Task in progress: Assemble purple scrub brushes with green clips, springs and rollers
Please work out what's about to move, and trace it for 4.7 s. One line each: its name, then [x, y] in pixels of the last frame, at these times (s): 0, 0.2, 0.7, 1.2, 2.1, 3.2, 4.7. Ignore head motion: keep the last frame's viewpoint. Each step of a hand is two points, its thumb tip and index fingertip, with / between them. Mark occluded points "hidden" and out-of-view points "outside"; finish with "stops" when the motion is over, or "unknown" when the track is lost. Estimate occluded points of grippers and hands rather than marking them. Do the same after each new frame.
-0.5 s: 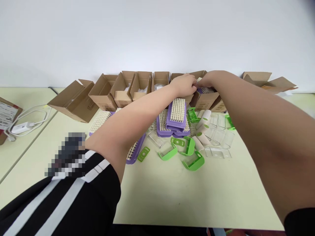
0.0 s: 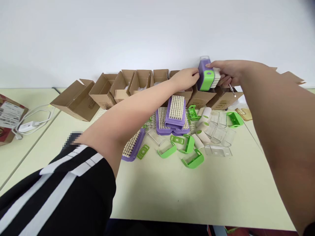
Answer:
purple scrub brush: [208, 74] [220, 52] [148, 151] [141, 197] [121, 201] [105, 174] [117, 221]
green U-shaped end clip: [208, 81] [221, 63] [161, 172] [162, 226] [132, 231] [159, 199] [173, 174]
metal coil spring: hidden hidden hidden hidden hidden [146, 185] [213, 189]
small metal screwdriver: [232, 89] [235, 83] hidden hidden [155, 221] [174, 216] [239, 232]
left hand: [197, 76]/[197, 81] [208, 53]/[206, 63] [152, 128]/[157, 120] [124, 215]/[130, 165] [65, 187]/[99, 167] [52, 165]/[86, 143] outside/[82, 183]
right hand: [221, 56]/[220, 72] [241, 40]/[232, 61] [179, 180]/[180, 144] outside/[156, 186] [135, 230]/[141, 200] [149, 225]/[161, 186] [235, 199]/[228, 192]

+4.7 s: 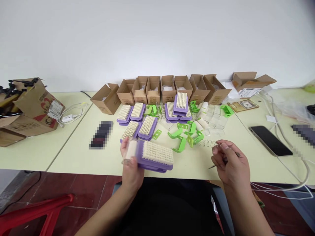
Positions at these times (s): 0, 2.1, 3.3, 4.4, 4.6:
purple scrub brush: [151, 155] [164, 151] stops
metal coil spring: [209, 144] [173, 131] stops
small metal screwdriver: [224, 161] [195, 127] [181, 126] stops
left hand: [131, 153]/[127, 137] [165, 119]/[171, 122] [163, 118]/[169, 119] stops
right hand: [221, 143]/[217, 143] [194, 128]/[189, 126] [176, 126]/[178, 129] stops

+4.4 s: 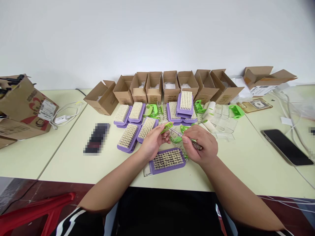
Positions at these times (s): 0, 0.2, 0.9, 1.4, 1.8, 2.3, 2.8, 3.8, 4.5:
small flat green plate: [167, 127] [168, 127] [165, 125] [166, 126] [166, 125] [167, 121] [156, 108] [160, 115] hidden
small metal screwdriver: [187, 140] [188, 139] [178, 137] [187, 116] [184, 114] [215, 116] [211, 116] [207, 115] [217, 115]
left hand: [167, 124]/[173, 124] [167, 125]/[173, 124] [164, 124]/[170, 123] [166, 124]/[168, 125] [167, 121]/[167, 124] [166, 121]/[170, 126] [157, 109]/[154, 109] [160, 119]/[163, 114] [175, 137]/[176, 134]
right hand: [182, 138]/[183, 143] [183, 138]/[185, 143] [174, 138]/[174, 141] [181, 111]/[185, 118] [177, 108]/[179, 115] [206, 114]/[201, 115] [183, 143]/[178, 141] [199, 114]/[204, 113] [209, 113]/[208, 111]

